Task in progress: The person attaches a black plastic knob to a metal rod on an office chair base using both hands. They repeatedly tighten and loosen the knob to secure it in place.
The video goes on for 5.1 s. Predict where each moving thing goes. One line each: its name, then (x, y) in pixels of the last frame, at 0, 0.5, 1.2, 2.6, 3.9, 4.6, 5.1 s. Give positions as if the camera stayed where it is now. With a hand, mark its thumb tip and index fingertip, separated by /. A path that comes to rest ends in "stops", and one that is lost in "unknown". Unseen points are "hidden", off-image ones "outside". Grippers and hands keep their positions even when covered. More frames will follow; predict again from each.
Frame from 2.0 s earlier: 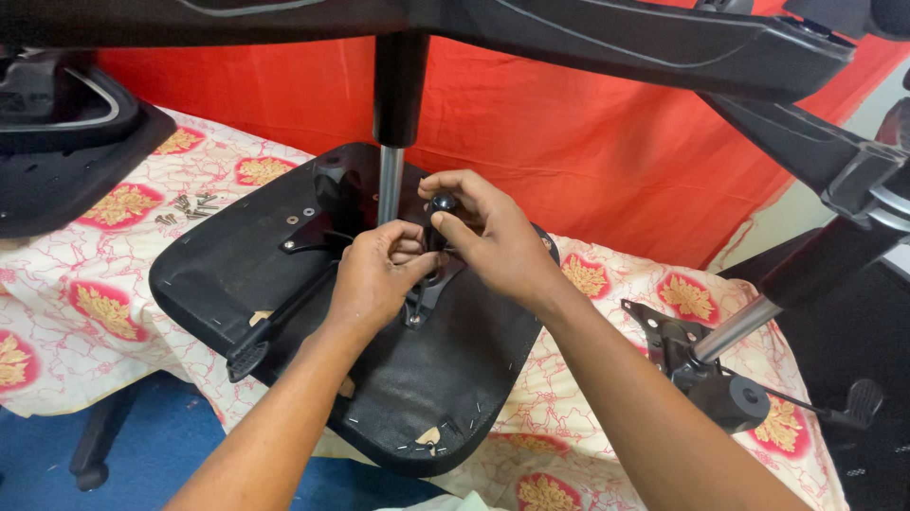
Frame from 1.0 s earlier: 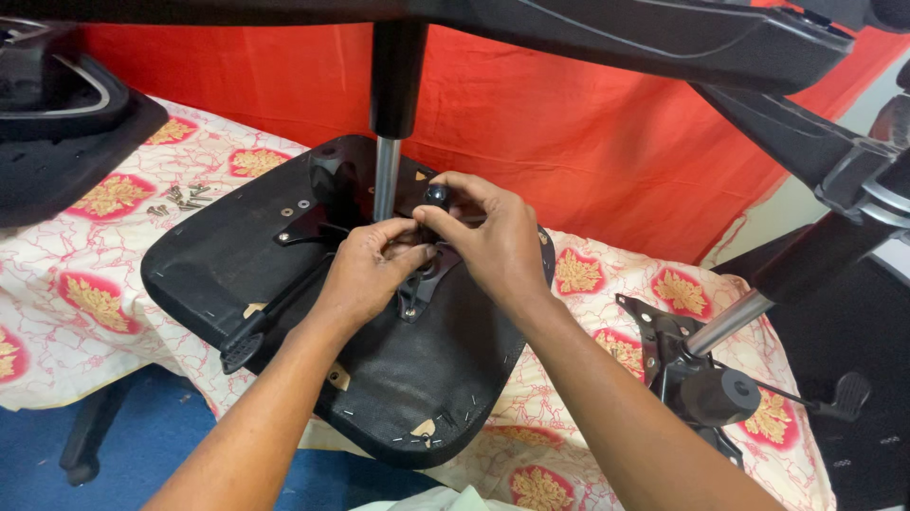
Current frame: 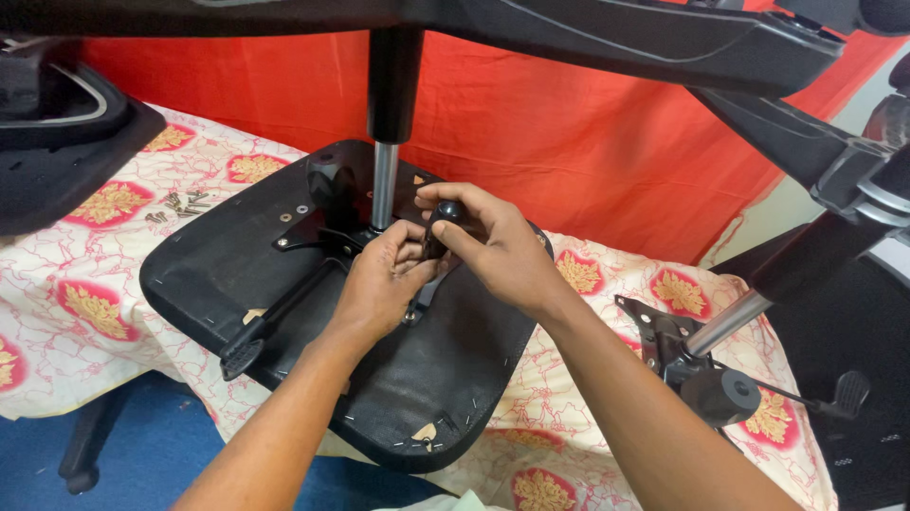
left hand: (440, 261)/(438, 246) (444, 264)/(432, 245) (434, 256)/(423, 239) (441, 262)/(446, 249) (440, 259)/(439, 244) (436, 263)/(436, 245) (430, 277)/(432, 261)
right hand: (433, 228)/(418, 194) (421, 232)/(422, 195) (438, 221)/(425, 178) (431, 228)/(441, 204) (429, 217)/(444, 185) (424, 228)/(437, 208) (424, 252)/(432, 217)

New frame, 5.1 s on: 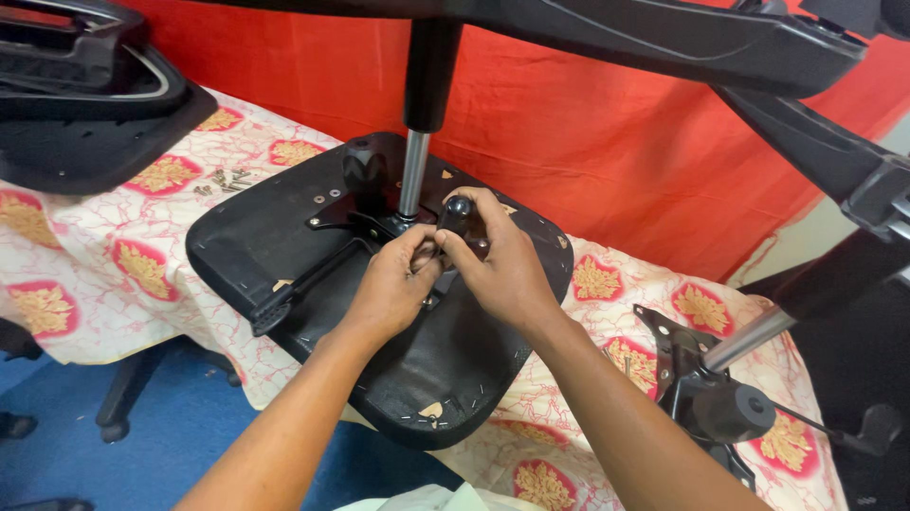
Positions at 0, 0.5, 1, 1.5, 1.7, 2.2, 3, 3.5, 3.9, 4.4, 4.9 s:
black-handled screwdriver: (451, 230) (442, 235) (391, 263) (339, 209) (271, 195) (223, 215) (270, 243) (278, 196) (268, 157) (291, 151) (298, 151)
black office chair seat with attached base: (380, 284) (416, 277) (412, 276) (358, 260) (333, 250) (300, 219) stops
left hand: (445, 262)/(448, 247) (350, 270)/(341, 247) (319, 290)/(306, 281) (286, 294)/(304, 284) (284, 293)/(288, 270) (271, 287)/(253, 243) (282, 285)/(289, 286) (273, 267)/(282, 265) (263, 230)/(273, 231) (280, 201)/(286, 201) (288, 209)/(300, 207)
right hand: (440, 234)/(450, 201) (438, 232)/(441, 201) (386, 253)/(388, 220) (338, 200)/(350, 183) (268, 180)/(286, 159) (220, 213)/(234, 174) (205, 236)/(221, 201) (224, 174)/(244, 148) (217, 128)/(242, 106) (253, 127)/(270, 103) (260, 129)/(275, 97)

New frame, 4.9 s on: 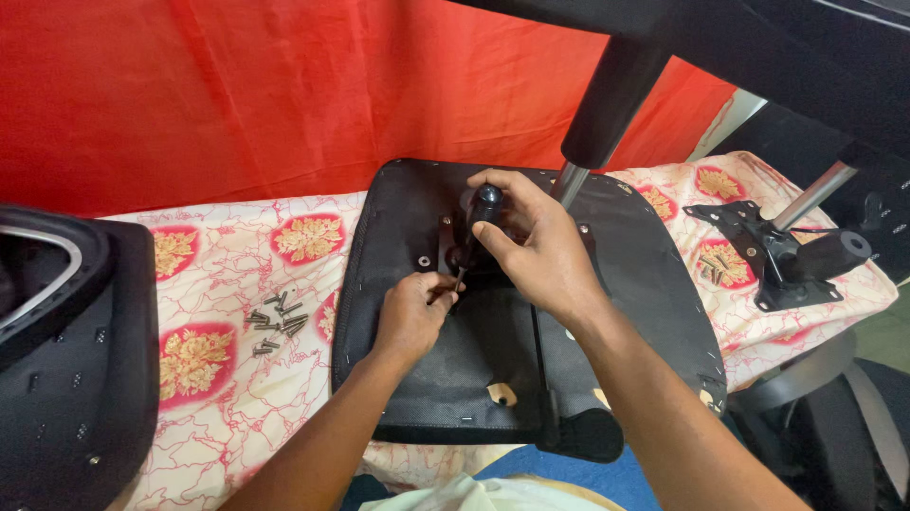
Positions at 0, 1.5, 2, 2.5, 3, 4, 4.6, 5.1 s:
left hand: (455, 293)/(460, 285) (460, 287)/(469, 281) (453, 284)/(464, 280) (457, 289)/(465, 285) (461, 287)/(471, 282) (453, 288)/(461, 284) (454, 287)/(461, 280) (465, 272)/(469, 275)
right hand: (478, 231)/(472, 186) (475, 217)/(491, 176) (471, 217)/(483, 182) (479, 220)/(480, 175) (490, 221)/(486, 176) (472, 219)/(463, 196) (472, 208)/(466, 171) (458, 200)/(452, 177)

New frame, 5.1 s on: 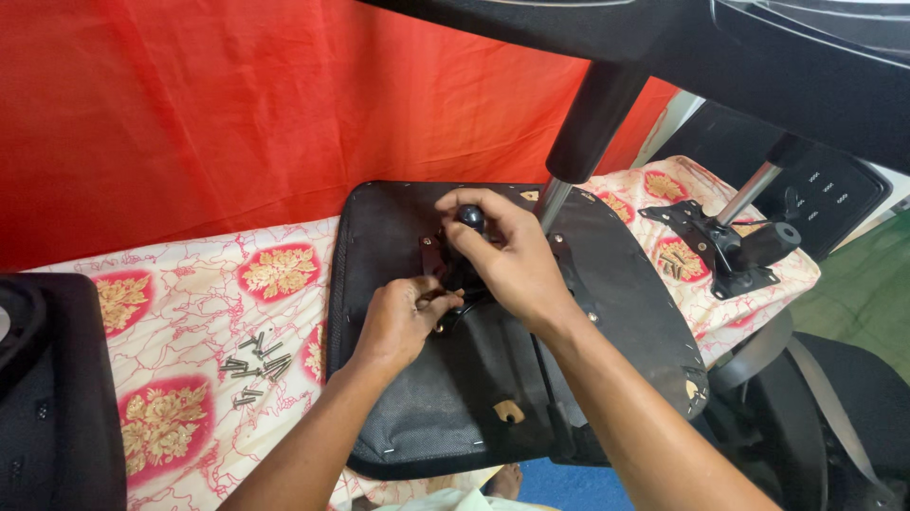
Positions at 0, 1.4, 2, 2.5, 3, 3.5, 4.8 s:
left hand: (453, 296)/(456, 298) (485, 265)/(477, 241) (476, 270)/(480, 248) (474, 262)/(476, 242) (478, 256)/(480, 228) (473, 258)/(481, 225) (481, 265)/(472, 241)
right hand: (447, 228)/(438, 204) (466, 225)/(462, 200) (469, 225)/(449, 212) (469, 225)/(454, 200) (488, 217)/(465, 192) (475, 215)/(468, 192) (459, 231)/(455, 204)

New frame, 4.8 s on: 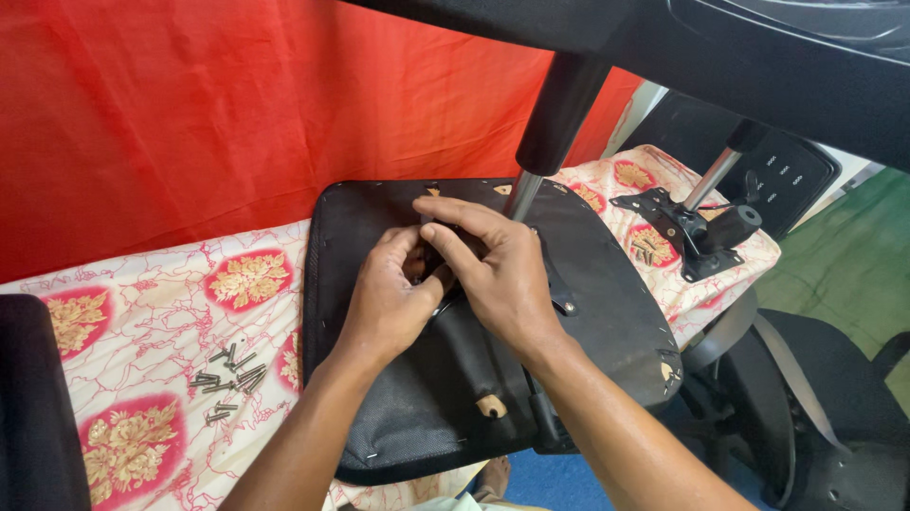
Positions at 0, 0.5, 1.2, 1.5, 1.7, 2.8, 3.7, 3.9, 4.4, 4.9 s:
left hand: (454, 264)/(445, 240) (445, 268)/(442, 247) (449, 261)/(451, 238) (457, 283)/(464, 256) (457, 286)/(469, 268) (452, 264)/(452, 233) (457, 264)/(457, 238) (453, 263)/(456, 239) (448, 266)/(449, 248) (454, 263)/(453, 237)
right hand: (428, 230)/(423, 203) (426, 237)/(451, 211) (430, 227)/(442, 210) (446, 244)/(441, 220) (457, 257)/(444, 218) (443, 231)/(466, 210) (450, 228)/(454, 214) (429, 241)/(441, 203) (428, 237)/(441, 209) (440, 221)/(454, 204)

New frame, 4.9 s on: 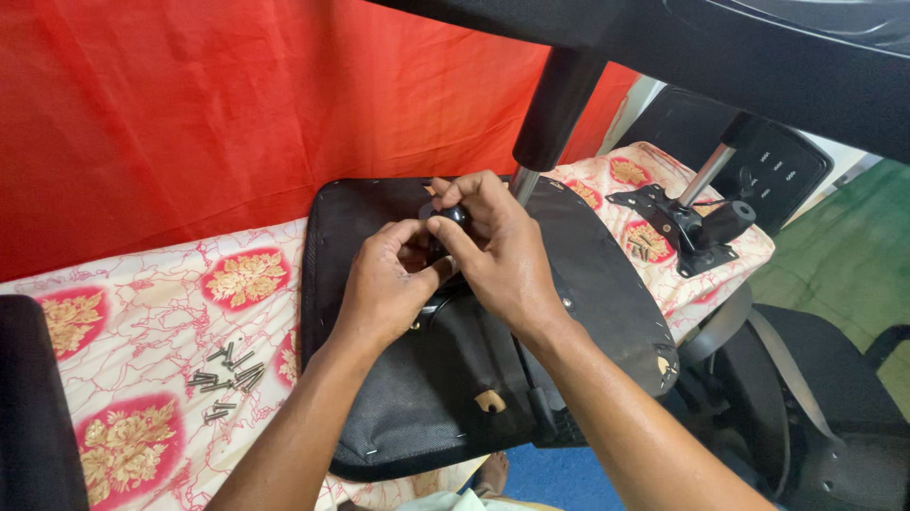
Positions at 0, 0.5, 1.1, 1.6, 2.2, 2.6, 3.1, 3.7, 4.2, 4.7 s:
left hand: (448, 260)/(446, 233) (445, 259)/(453, 230) (448, 264)/(444, 241) (447, 262)/(441, 254) (456, 260)/(446, 236) (452, 253)/(444, 240) (439, 250)/(441, 231) (445, 255)/(444, 231) (438, 249)/(447, 218) (450, 246)/(422, 232)
right hand: (433, 218)/(446, 201) (442, 215)/(445, 196) (434, 227)/(450, 208) (436, 222)/(438, 203) (433, 216)/(442, 205) (437, 222)/(434, 192) (432, 223)/(443, 195) (447, 211)/(436, 189) (440, 213)/(424, 186) (439, 215)/(424, 196)

